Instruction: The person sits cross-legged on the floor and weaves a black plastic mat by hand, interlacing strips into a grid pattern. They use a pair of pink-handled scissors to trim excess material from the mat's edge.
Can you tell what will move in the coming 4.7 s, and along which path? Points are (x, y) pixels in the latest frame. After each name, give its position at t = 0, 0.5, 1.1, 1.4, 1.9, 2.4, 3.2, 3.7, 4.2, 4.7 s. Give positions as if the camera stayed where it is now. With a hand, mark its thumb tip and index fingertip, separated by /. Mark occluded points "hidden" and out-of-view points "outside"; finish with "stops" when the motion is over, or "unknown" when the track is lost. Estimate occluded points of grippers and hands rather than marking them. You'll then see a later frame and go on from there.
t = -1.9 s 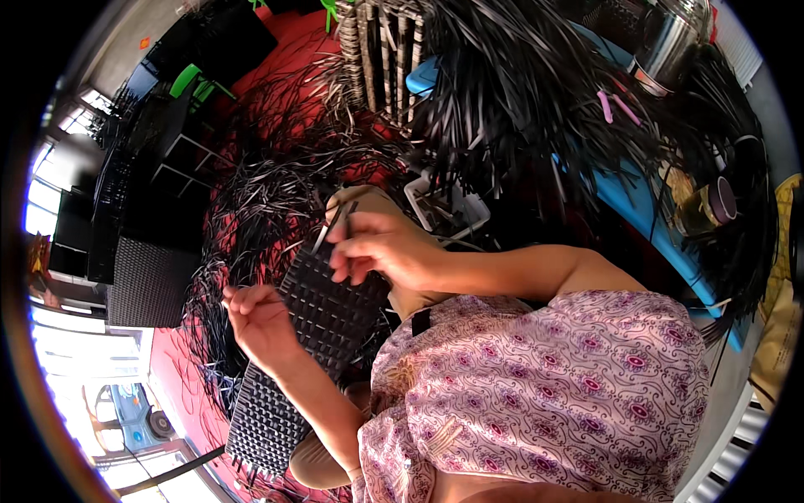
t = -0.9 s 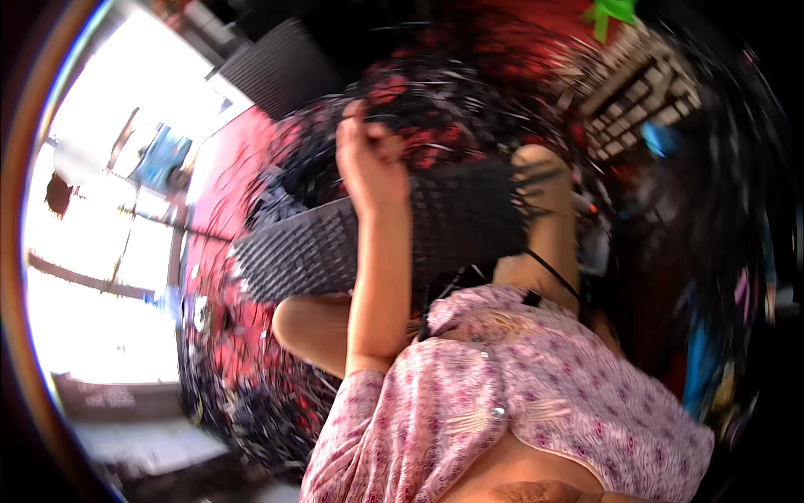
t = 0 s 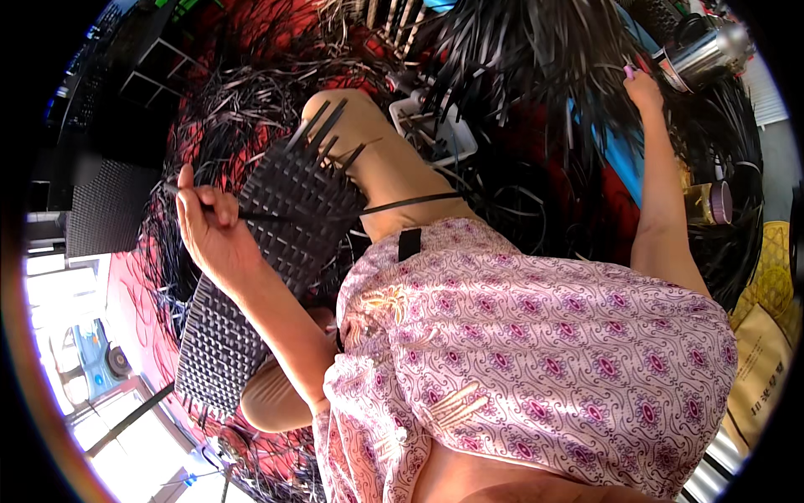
pink-handled scissors: (632, 68) (679, 33) (318, 142) (320, 161) (373, 127) (370, 151) (381, 147) (392, 146) outside (605, 56)
black plastic strip: (371, 210) (367, 217) (379, 218) (373, 234) (374, 226) (376, 205) (373, 205) (378, 210) (385, 188) (367, 153)
left hand: (180, 194)/(189, 165) (193, 188)/(201, 161) (266, 160)/(288, 146) (283, 169)/(300, 155) (315, 151)/(318, 141) (331, 152)/(333, 143) (340, 152)/(339, 145) (344, 153)/(342, 147) (316, 161)/(318, 163) (342, 149)/(342, 152)
right hand: (628, 75)/(635, 78) (690, 54)/(686, 55) (390, 136)/(369, 150) (354, 229)/(322, 171) (368, 181)/(341, 139) (363, 189)/(364, 180) (368, 194)/(368, 164) (376, 192)/(380, 168) outside (376, 167)/(368, 152)

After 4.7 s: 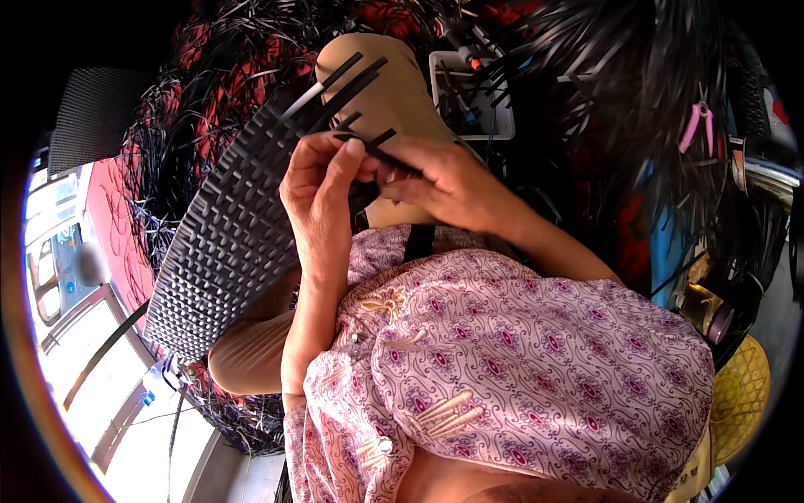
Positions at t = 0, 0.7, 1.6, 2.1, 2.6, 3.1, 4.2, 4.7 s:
black plastic strip: (383, 156) (314, 125) (416, 141) (416, 219) (396, 199) (389, 184) (359, 140) (356, 134)
pointed metal weaving tool: hidden hidden (497, 141) (378, 179) (215, 331) (244, 302) (270, 220) (272, 216)
left hand: (350, 144)/(350, 146) (339, 138)/(327, 122) (449, 185)/(433, 166) (382, 212)/(386, 201) (210, 335)/(203, 323) (251, 310)/(246, 294) (272, 214)/(268, 211) (283, 201)/(275, 204)
right hand: (391, 179)/(385, 151) (476, 120)/(480, 121) (500, 135)/(492, 142) (416, 222)/(404, 219) (417, 212)/(409, 213) (403, 186)/(406, 180) (352, 140)/(359, 129) (351, 133)/(357, 128)

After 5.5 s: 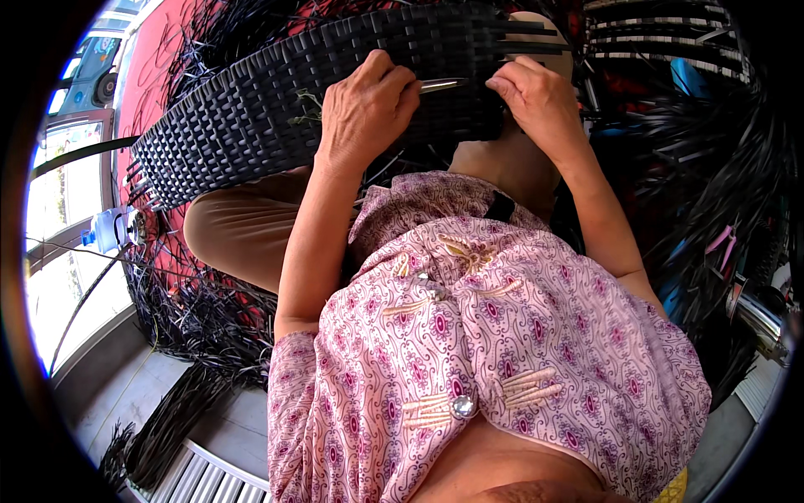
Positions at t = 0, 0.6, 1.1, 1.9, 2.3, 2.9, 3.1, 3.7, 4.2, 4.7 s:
black plastic strip: (495, 86) (474, 75) (443, 88) (461, 77) (461, 74) (449, 87) (444, 86) (413, 88) (383, 81) (395, 52)
pointed metal weaving tool: (400, 91) (383, 101) (353, 107) (349, 99) (359, 93) (366, 95) (365, 96) (353, 104) (313, 126) (313, 120)
left hand: (416, 83)/(409, 79) (398, 96)/(392, 91) (361, 102)/(355, 97) (362, 93)/(354, 90) (373, 88)/(367, 83) (388, 87)/(380, 82) (388, 87)/(379, 83) (374, 94)/(366, 92) (321, 116)/(315, 115) (319, 112)/(317, 109)
right hand: (490, 82)/(499, 83) (483, 84)/(472, 66) (449, 89)/(441, 78) (457, 84)/(455, 74) (466, 78)/(461, 70) (458, 87)/(455, 82) (452, 83)/(450, 77) (424, 92)/(417, 80) (382, 83)/(388, 76) (397, 60)/(388, 51)

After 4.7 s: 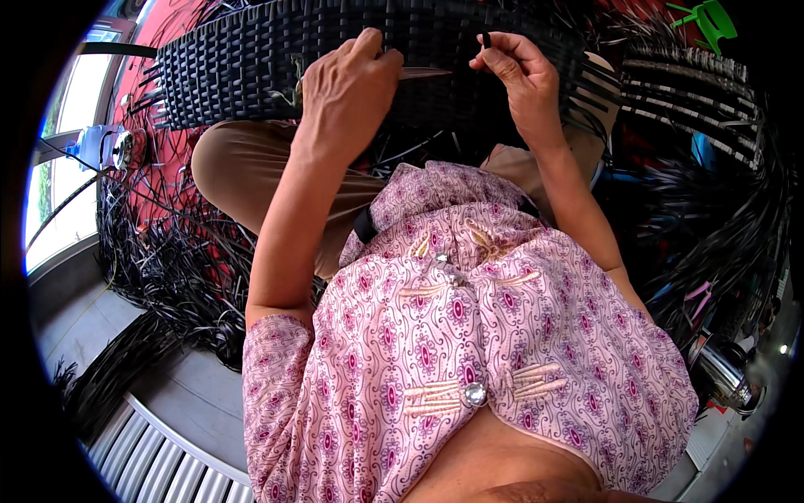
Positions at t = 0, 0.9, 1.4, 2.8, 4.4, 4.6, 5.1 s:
black plastic strip: (486, 43) (498, 44) (497, 55) (457, 68) (433, 20) (464, 18) (492, 24)
pointed metal weaving tool: (382, 75) (381, 68) (409, 67) (393, 69) (341, 69) stops
left hand: (390, 70)/(390, 66) (392, 64)/(387, 57) (423, 62)/(415, 57) (411, 64)/(401, 57) (355, 61)/(348, 58) stops
right hand: (487, 51)/(478, 40) (496, 53)/(488, 44) (502, 66)/(494, 52) (461, 78)/(459, 61) (434, 29)/(423, 22) (462, 30)/(448, 22) (494, 33)/(478, 27)

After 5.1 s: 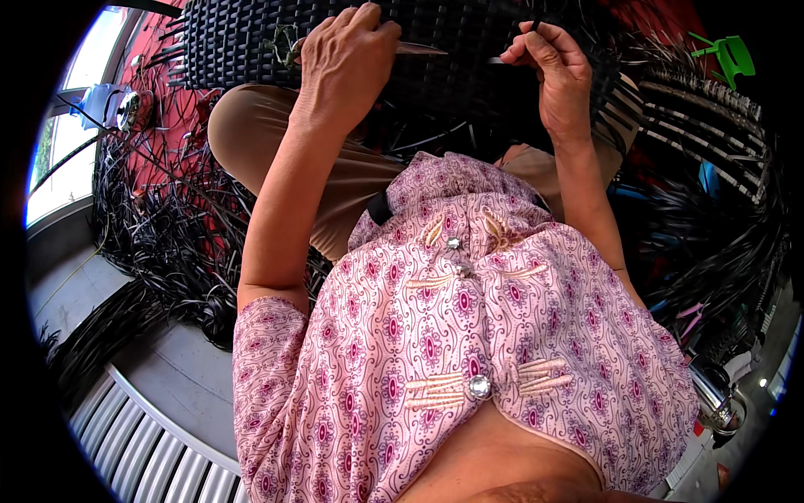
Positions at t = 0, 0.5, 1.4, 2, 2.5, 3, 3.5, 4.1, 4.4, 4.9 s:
black plastic strip: (533, 28) (532, 31) (534, 31) (534, 31) (533, 32) (536, 37) (536, 38) (492, 57) (487, 68) (460, 54)
pointed metal weaving tool: (379, 48) (381, 48) (382, 46) (387, 36) (385, 38) (385, 40) (385, 38) (406, 49) (408, 49) (398, 48)
left hand: (393, 42)/(389, 39) (396, 42)/(389, 38) (395, 40)/(389, 35) (401, 35)/(397, 27) (396, 35)/(392, 30) (395, 39)/(389, 30) (396, 35)/(391, 27) (419, 46)/(415, 39) (422, 48)/(415, 41) (410, 44)/(404, 38)

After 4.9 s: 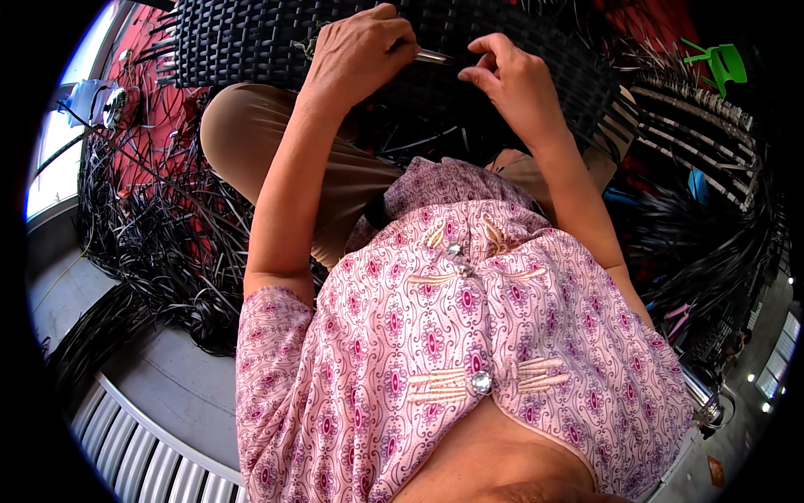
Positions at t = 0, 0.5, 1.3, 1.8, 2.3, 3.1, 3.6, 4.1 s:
black woven plastic mat: (407, 53) (407, 53) (391, 50) stops
black plastic strip: (462, 60) (458, 56) (413, 26) (428, 11) (452, 12) (462, 33) (453, 62) (418, 47)
pointed metal weaving tool: (400, 52) (382, 51) (338, 49) (351, 44) (357, 38) (379, 43) (379, 43) (356, 47)
left hand: (412, 48)/(406, 41) (402, 46)/(392, 41) (351, 41)/(342, 38) (364, 45)/(353, 44) (366, 38)/(359, 31) (385, 39)/(381, 34) (387, 42)/(381, 37) (366, 42)/(357, 41)
right hand: (471, 71)/(475, 51) (471, 67)/(462, 48) (415, 27)/(423, 23) (430, 15)/(425, 13) (456, 16)/(450, 16) (469, 43)/(460, 29) (458, 63)/(465, 61) (425, 55)/(426, 40)

